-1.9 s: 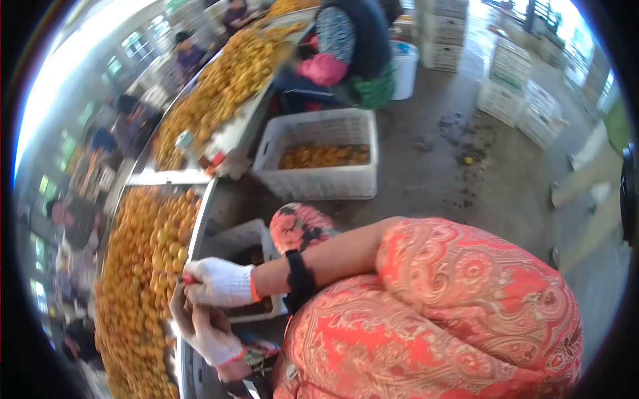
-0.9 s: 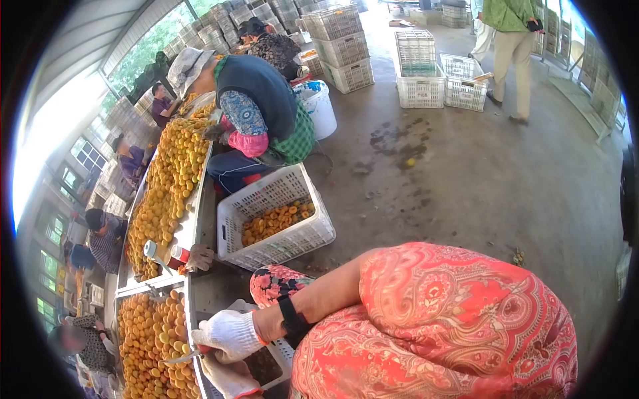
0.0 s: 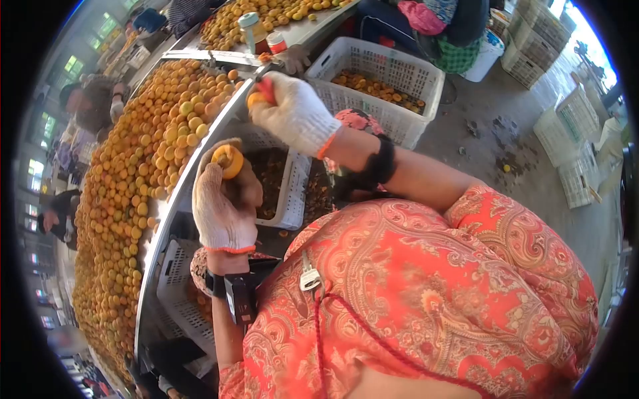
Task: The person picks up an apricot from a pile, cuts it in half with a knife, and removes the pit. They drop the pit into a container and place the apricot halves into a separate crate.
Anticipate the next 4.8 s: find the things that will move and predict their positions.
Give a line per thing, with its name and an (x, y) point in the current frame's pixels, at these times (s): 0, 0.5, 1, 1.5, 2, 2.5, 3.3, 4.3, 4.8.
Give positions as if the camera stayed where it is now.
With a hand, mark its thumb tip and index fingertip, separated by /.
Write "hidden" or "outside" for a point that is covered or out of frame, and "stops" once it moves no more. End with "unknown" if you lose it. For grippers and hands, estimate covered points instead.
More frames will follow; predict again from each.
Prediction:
red-handled curved knife: (262, 80) (220, 119) (248, 95) (252, 104) (248, 99) (251, 69) (257, 84) (265, 71) (259, 75)
orange apricot, halved: (228, 161) (226, 171) (227, 174) (235, 177) (236, 178) (242, 175) (243, 168) (264, 178) (250, 172)
left hand: (217, 162)/(234, 145) (214, 169)/(222, 158) (221, 171)/(225, 153) (236, 172)/(236, 154) (220, 160)/(236, 157) (219, 156)/(235, 159) (261, 162)/(258, 153) (257, 167)/(268, 162) (255, 167)/(261, 158)
right hand: (249, 105)/(256, 101) (213, 144)/(229, 141) (202, 129)/(227, 136) (210, 136)/(224, 144) (204, 124)/(222, 144) (221, 76)/(241, 114) (233, 92)/(246, 112) (237, 79)/(246, 104) (222, 84)/(231, 110)

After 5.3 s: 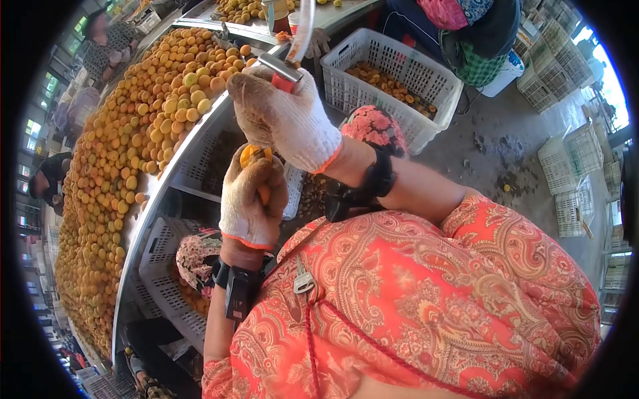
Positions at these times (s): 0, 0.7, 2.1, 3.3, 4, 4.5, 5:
red-handled curved knife: (286, 70) (292, 54) (289, 61) (230, 147) (207, 165) (210, 159) (211, 153)
orange apricot, halved: (257, 166) (250, 165) (253, 168) (236, 191) (216, 169) (206, 155) (206, 149)
left hand: (261, 159)/(265, 149) (261, 155)/(264, 151) (235, 140)/(257, 166) (211, 149)/(234, 155) (210, 158)/(220, 156) (198, 150)/(210, 145) (210, 146)/(215, 142)
right hand: (233, 79)/(244, 105) (251, 55)/(268, 99) (254, 62)/(277, 93) (233, 175)/(235, 155) (212, 170)/(215, 159) (212, 175)/(215, 154) (216, 162)/(205, 151)

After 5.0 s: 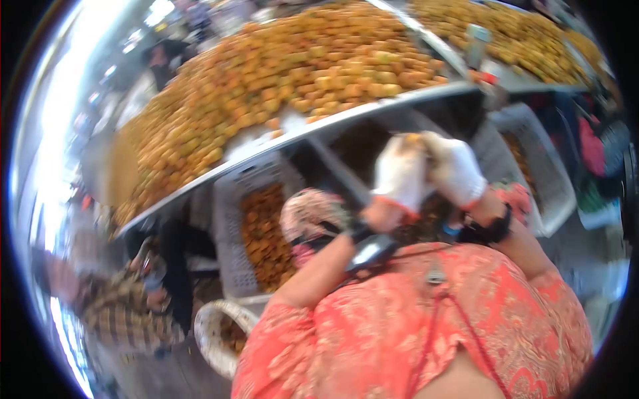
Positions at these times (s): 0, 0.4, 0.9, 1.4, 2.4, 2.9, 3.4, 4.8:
red-handled curved knife: (426, 151) (437, 150) (434, 161) (424, 171) (463, 183) (441, 194) (448, 177) (444, 165)
orange apricot, halved: (411, 141) hidden hidden hidden (445, 169) hidden hidden (426, 162)
left hand: (417, 141)/(422, 140) (410, 143)/(421, 141) (415, 146)/(422, 150) (413, 147)/(418, 155) (457, 165)/(454, 160) (434, 157)/(435, 155) (431, 158)/(434, 152) (417, 159)/(427, 158)
right hand: (420, 159)/(415, 143) (415, 163)/(411, 157) (414, 173)/(407, 167) (415, 182)/(414, 160) (452, 188)/(451, 173) (447, 193)/(451, 186) (440, 182)/(439, 170) (432, 168)/(440, 161)

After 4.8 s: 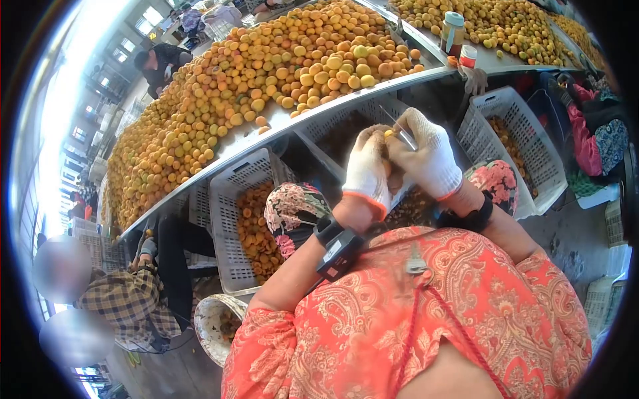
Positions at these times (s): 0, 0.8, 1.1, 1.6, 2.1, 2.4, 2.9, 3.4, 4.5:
red-handled curved knife: (404, 136) (401, 142) (400, 143) (402, 156) (399, 159) (397, 160) (381, 123) (382, 130) (386, 123)
orange apricot, halved: (389, 137) (235, 156) (218, 195) hidden hidden hidden hidden hidden hidden
yellow apricot: hidden hidden hidden hidden hidden hidden (284, 98) (345, 109) (367, 99)
left hand: (380, 134)/(390, 133) (235, 145)/(236, 141) (212, 177)/(209, 175) (236, 127)/(230, 119) (236, 126)/(234, 113) (238, 128)/(235, 125) (282, 111)/(284, 85) (353, 123)/(341, 92) (366, 101)/(370, 92)
right hand: (392, 139)/(400, 133) (405, 143)/(407, 135) (400, 155)/(404, 144) (409, 165)/(414, 160) (407, 172)/(414, 171) (401, 167)/(407, 164) (382, 134)/(387, 131) (381, 148)/(389, 140) (384, 143)/(387, 113)

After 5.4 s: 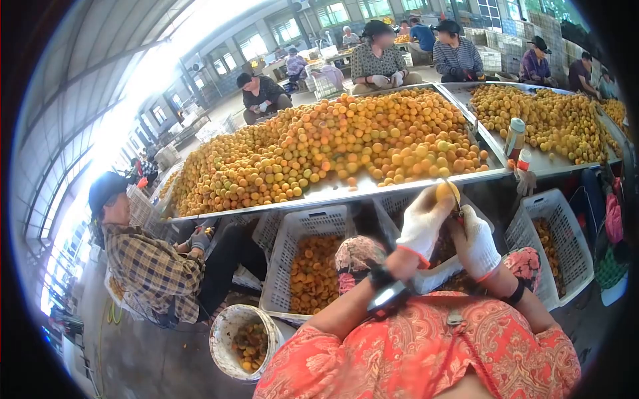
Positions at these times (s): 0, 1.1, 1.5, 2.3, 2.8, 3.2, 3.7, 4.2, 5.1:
red-handled curved knife: (457, 207) (430, 210) (436, 214) (441, 217) (474, 185) (464, 180) (454, 181) (441, 181) (418, 201)
yellow apricot: (447, 194) (417, 195) (423, 196) (436, 205) (455, 208) (452, 206) (442, 202) hidden hidden
left hand: (446, 195)/(449, 188) (419, 198)/(418, 192) (423, 197)/(421, 188) (424, 193)/(440, 197) (450, 202)/(455, 202) (453, 208)/(454, 195) (445, 206)/(449, 195) (431, 189)/(443, 187) (419, 203)/(433, 207)
right hand: (454, 222)/(457, 218) (425, 222)/(435, 218) (434, 227)/(444, 221) (445, 231)/(452, 225) (467, 196)/(464, 199) (453, 190)/(449, 193) (444, 188)/(441, 192) (435, 183)/(438, 188) (420, 206)/(424, 205)

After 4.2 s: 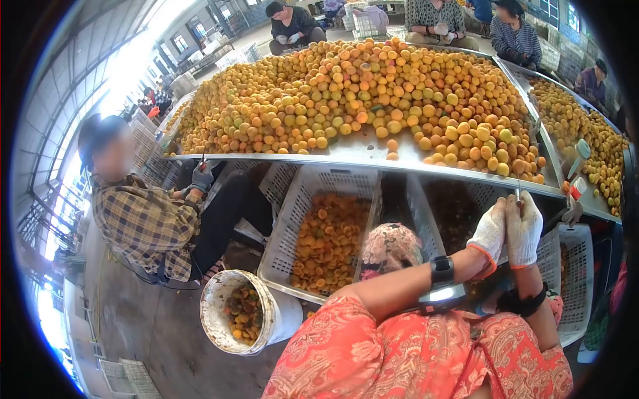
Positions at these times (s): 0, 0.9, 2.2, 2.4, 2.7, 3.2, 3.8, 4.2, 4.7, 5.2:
red-handled curved knife: (519, 198) (473, 199) (528, 194) (543, 193) (541, 194) (543, 190) (539, 182) (540, 188) (504, 194) (510, 189)
left hand: (500, 197)/(513, 200) (473, 202)/(485, 210) (491, 203)/(502, 209) (494, 204)/(505, 208) (494, 203)/(501, 212) (497, 217)/(502, 211) (500, 214)/(500, 210) (495, 207)/(498, 204) (495, 213)/(496, 209) (497, 207)/(499, 206)
right hand: (512, 197)/(512, 203) (474, 207)/(479, 206) (517, 194)/(518, 195) (533, 189)/(528, 190) (530, 189)/(524, 189) (535, 182)/(528, 182) (532, 179)/(522, 180) (526, 179)/(522, 183) (500, 204)/(502, 197) (504, 193)/(503, 196)

